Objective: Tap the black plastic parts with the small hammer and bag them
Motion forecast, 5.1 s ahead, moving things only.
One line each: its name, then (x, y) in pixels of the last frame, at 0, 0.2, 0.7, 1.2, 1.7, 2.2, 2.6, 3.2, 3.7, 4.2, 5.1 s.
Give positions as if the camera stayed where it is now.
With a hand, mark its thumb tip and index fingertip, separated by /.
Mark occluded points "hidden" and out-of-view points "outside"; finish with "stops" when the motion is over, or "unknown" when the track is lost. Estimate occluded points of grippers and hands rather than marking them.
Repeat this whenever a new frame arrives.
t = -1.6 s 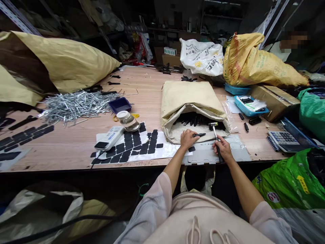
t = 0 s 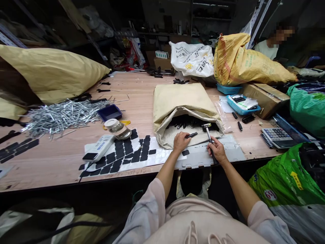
small hammer with yellow tip: (210, 140) (206, 141) (202, 141) (199, 141) (210, 140) (211, 141) (209, 141) (209, 141) (204, 142) (202, 142) (209, 141)
black plastic part: hidden hidden hidden hidden hidden hidden hidden (182, 130) (190, 136) stops
left hand: (189, 138)/(190, 136) (190, 138)/(190, 135) (191, 137)/(191, 135) (191, 137)/(191, 135) (192, 138)/(191, 137) (197, 177)/(198, 172) (184, 133)/(184, 132) (182, 132)/(182, 130) (190, 138)/(190, 135) stops
right hand: (209, 143)/(208, 136) (205, 147)/(205, 139) (204, 148)/(201, 139) (201, 149)/(199, 141) (211, 140)/(208, 137) (211, 140)/(208, 138) (209, 141)/(207, 137) (209, 141)/(207, 137) (205, 148)/(204, 140) (203, 149)/(201, 141) (207, 142)/(207, 138)

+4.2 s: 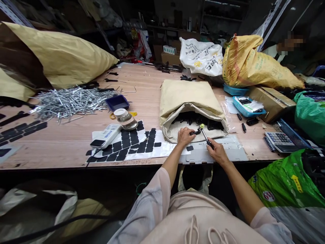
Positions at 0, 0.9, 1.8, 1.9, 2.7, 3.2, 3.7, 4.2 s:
small hammer with yellow tip: (207, 139) (214, 139) (215, 138) (215, 138) (215, 138) (212, 152) (210, 153) (215, 147)
left hand: (194, 135)/(195, 132) (195, 136)/(195, 134) (190, 126)/(189, 125) (191, 123)/(189, 123) (198, 147)/(199, 144) stops
right hand: (207, 146)/(205, 138) (212, 140)/(211, 136) (212, 141)/(212, 136) (213, 140)/(212, 136) (212, 142)/(212, 137) (213, 160)/(212, 151) (211, 162)/(210, 151) (213, 153)/(213, 145)

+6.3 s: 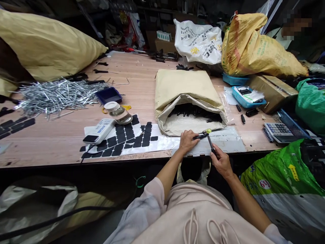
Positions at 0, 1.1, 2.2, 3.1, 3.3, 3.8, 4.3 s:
small hammer with yellow tip: (212, 145) (215, 135) (215, 135) (213, 142) (213, 143) (209, 147) (214, 140)
left hand: (199, 139)/(199, 136) (199, 140)/(199, 138) (185, 112)/(184, 111) (199, 137)/(199, 135) stops
right hand: (212, 154)/(212, 144) (214, 141)/(214, 135) (215, 140)/(213, 136) (214, 150)/(212, 142) (213, 151)/(211, 143) (210, 154)/(208, 145) (213, 145)/(213, 138)

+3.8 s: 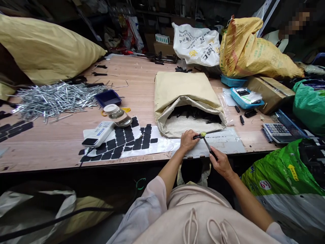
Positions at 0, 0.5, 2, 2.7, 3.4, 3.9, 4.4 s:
small hammer with yellow tip: (209, 148) (214, 140) (220, 139) (209, 140) (206, 140) (216, 136) (216, 136)
black plastic part: hidden hidden (206, 125) (195, 132) (194, 132) (196, 134) hidden
left hand: (199, 138)/(199, 136) (199, 139)/(199, 136) (207, 127)/(206, 126) (195, 134)/(196, 131) (196, 134)/(196, 131) (196, 137)/(196, 134) (203, 160)/(202, 154)
right hand: (210, 155)/(208, 146) (213, 146)/(213, 139) (218, 141)/(217, 137) (210, 147)/(208, 141) (206, 146)/(204, 140) (215, 138)/(213, 135) (215, 138)/(214, 135)

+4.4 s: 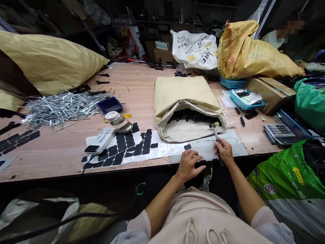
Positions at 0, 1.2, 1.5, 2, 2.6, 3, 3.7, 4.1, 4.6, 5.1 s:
small hammer with yellow tip: (217, 140) (215, 139) (210, 144) (208, 143) (217, 140) (217, 140) (216, 138) (214, 140) (211, 141) (206, 142)
left hand: (204, 165)/(203, 158) (197, 138)/(197, 135) (197, 138)/(198, 134) (198, 137)/(198, 134) (199, 142)/(199, 139) (203, 174)/(203, 166) (183, 120)/(181, 121) (197, 137)/(196, 135) stops
right hand: (216, 142)/(215, 138) (214, 145)/(213, 139) (210, 150)/(208, 143) (208, 151)/(206, 143) (216, 141)/(215, 139) (216, 141)/(215, 138) (215, 141)/(213, 138) (213, 142)/(212, 138) (210, 149)/(209, 140) (207, 149)/(205, 141)

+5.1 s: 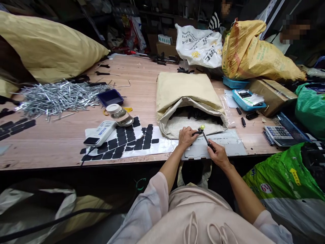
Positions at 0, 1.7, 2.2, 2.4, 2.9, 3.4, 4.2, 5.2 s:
small hammer with yellow tip: (207, 140) (213, 140) (213, 140) (210, 139) (209, 140) (207, 140) (215, 137) (215, 137)
left hand: (198, 134)/(197, 132) (175, 118)/(173, 118) (197, 136)/(196, 133) (196, 136)/(195, 133) (197, 135)/(196, 132) (196, 135)/(197, 133) (204, 156)/(203, 151) (193, 132)/(193, 130)
right hand: (208, 147)/(206, 140) (213, 142)/(211, 139) (212, 144)/(210, 139) (210, 145)/(208, 139) (209, 147)/(207, 140) (207, 147)/(206, 140) (214, 140)/(212, 135) (215, 139)/(213, 135)

